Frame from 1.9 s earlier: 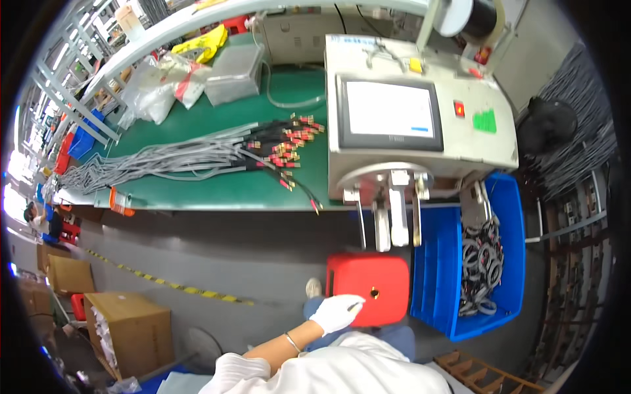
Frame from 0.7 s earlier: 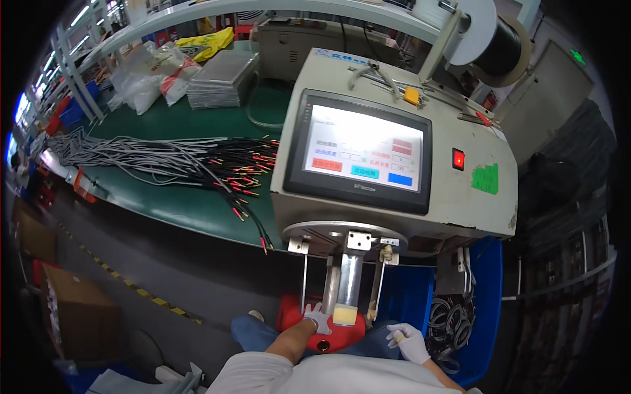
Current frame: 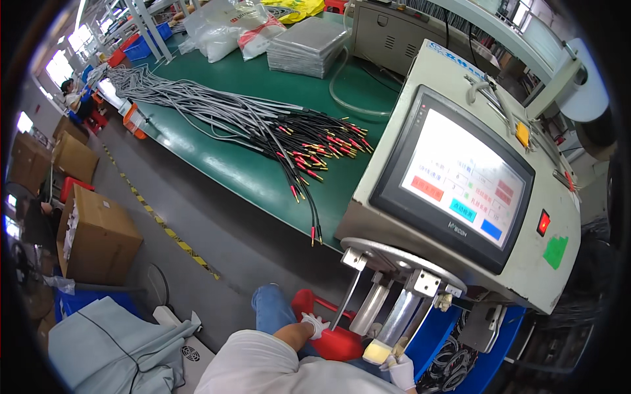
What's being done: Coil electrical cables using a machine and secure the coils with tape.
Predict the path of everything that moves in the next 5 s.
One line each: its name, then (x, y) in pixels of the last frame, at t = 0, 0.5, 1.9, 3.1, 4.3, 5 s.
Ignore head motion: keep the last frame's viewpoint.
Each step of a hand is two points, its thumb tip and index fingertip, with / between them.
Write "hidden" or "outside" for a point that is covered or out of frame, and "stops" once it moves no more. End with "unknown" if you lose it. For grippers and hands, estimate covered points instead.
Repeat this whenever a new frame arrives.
gray braided cable with red and black plugs: (266, 133) (391, 199) (437, 130) hidden hidden hidden
left hand: (320, 335)/(331, 321) (315, 333)/(322, 322) (264, 270)/(271, 261) (273, 139)/(266, 141) (246, 90)/(247, 88) (479, 342)/(526, 332)
right hand: (388, 356)/(383, 355) (341, 338)/(340, 332) (350, 349)/(350, 344) (379, 359)/(380, 353) (392, 348)/(393, 343) (422, 341)/(424, 335)

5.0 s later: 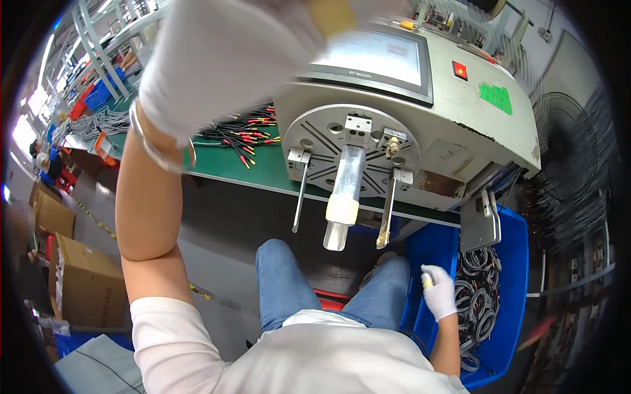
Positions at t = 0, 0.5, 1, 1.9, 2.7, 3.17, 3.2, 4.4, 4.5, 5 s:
gray braided cable with red and black plugs: hidden (358, 184) (379, 141) (269, 171) (311, 168) (345, 178) (345, 181) (342, 192) (342, 192) (339, 210)
left hand: (328, 15)/outside (334, 168)/(358, 168) (364, 150)/(373, 138) (249, 181)/(247, 176) (242, 189)/(240, 184) (244, 199)/(245, 191) (244, 199)/(245, 191) (275, 214)/(280, 174) (290, 224)/(289, 164) (306, 213)/(291, 181)
right hand: (426, 275)/(425, 269) (478, 236)/(473, 228) (444, 204)/(446, 188) (415, 169)/(420, 165) (471, 232)/(467, 227) (454, 239)/(451, 235) (453, 240)/(451, 235) (440, 223)/(439, 213) (426, 211)/(429, 190) (381, 191)/(389, 167)

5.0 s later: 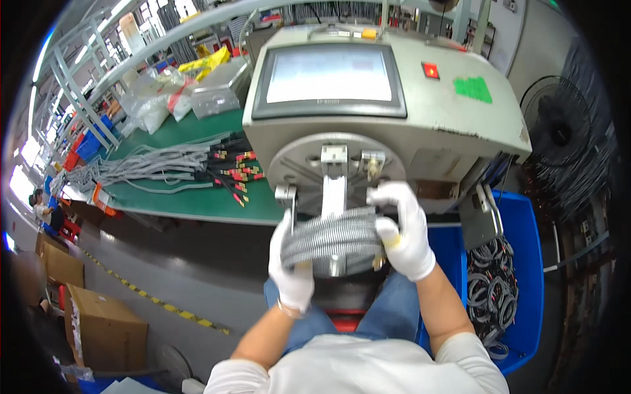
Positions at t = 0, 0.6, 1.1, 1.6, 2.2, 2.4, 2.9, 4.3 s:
gray braided cable with red and black plugs: (333, 239) (330, 259) (328, 277) (305, 334) (349, 310) (377, 312) (436, 289) (504, 199)
left hand: (303, 246)/(282, 217) (277, 251)/(281, 226) (284, 265)/(279, 241) (284, 324)/(287, 313) (337, 315)/(341, 299) (371, 309)/(372, 301) (427, 292)/(429, 288) (485, 191)/(481, 176)
right hand: (371, 216)/(376, 189) (424, 202)/(423, 195) (369, 272)/(363, 261) (360, 361)/(341, 313) (358, 305)/(362, 291) (388, 314)/(391, 308) (441, 282)/(449, 278) (501, 182)/(499, 181)

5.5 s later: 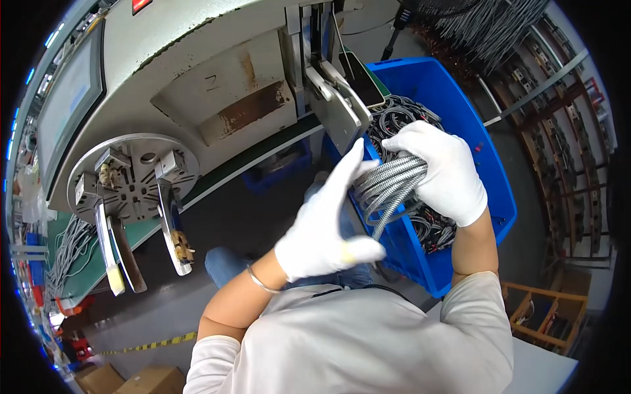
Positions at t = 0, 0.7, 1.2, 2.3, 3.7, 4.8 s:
gray braided cable with red and black plugs: (391, 187) (373, 207) (376, 211) (424, 87) (340, 42) hidden
left hand: (374, 224)/(362, 153) (362, 219)/(353, 213) (377, 239)/(361, 233) (394, 224)/(387, 195) (312, 61)/(302, 54) (234, 240)/(232, 234)
right hand: (400, 160)/(396, 140) (394, 210)/(394, 201) (387, 205)/(385, 194) (449, 67)/(434, 66) (340, 40)/(338, 43) (452, 129)/(445, 132)

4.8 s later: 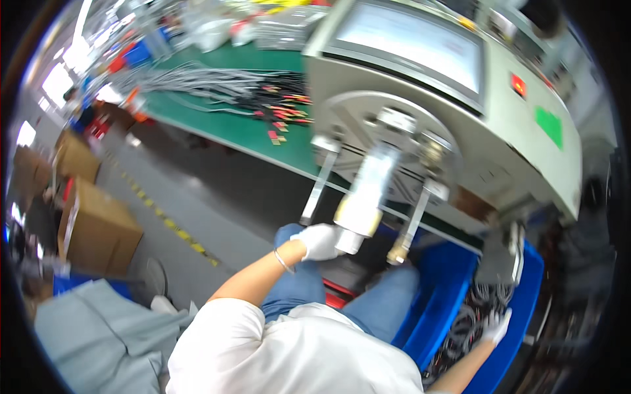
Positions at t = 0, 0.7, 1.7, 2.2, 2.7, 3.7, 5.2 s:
gray braided cable with red and black plugs: hidden hidden (266, 137) (285, 134) (400, 152) (301, 154) (367, 193)
left hand: (344, 244)/(343, 237) (255, 85)/(254, 79) (369, 252)/(366, 230) (353, 225)/(371, 213) (395, 152)/(405, 139) (266, 162)/(272, 156) (258, 185)/(269, 177)
right hand: (512, 315)/(506, 313) (489, 321)/(483, 315) (520, 286)/(515, 277) (513, 268)/(504, 255) (413, 180)/(428, 176) (485, 213)/(478, 210) (511, 253)/(502, 248)

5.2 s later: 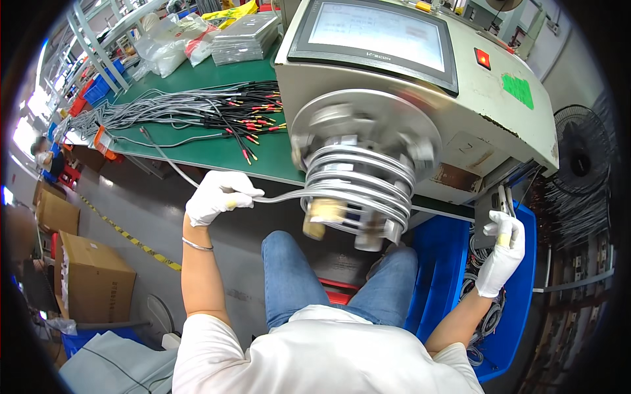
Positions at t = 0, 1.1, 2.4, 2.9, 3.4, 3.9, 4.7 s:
gray braided cable with red and black plugs: (355, 189) (353, 214) (458, 284) (483, 315) (512, 298) (514, 187) (499, 289)
left hand: (245, 203)/(255, 192) (328, 210)/(300, 170) (446, 275)/(452, 268) (491, 290)/(486, 292) (506, 265)/(514, 247) (505, 183)/(500, 170) (486, 234)/(496, 214)
right hand: (506, 217)/(496, 214) (385, 237)/(401, 183) (457, 287)/(463, 283) (491, 279)/(497, 261) (537, 237)/(527, 238) (497, 179)/(503, 175) (537, 232)/(543, 219)

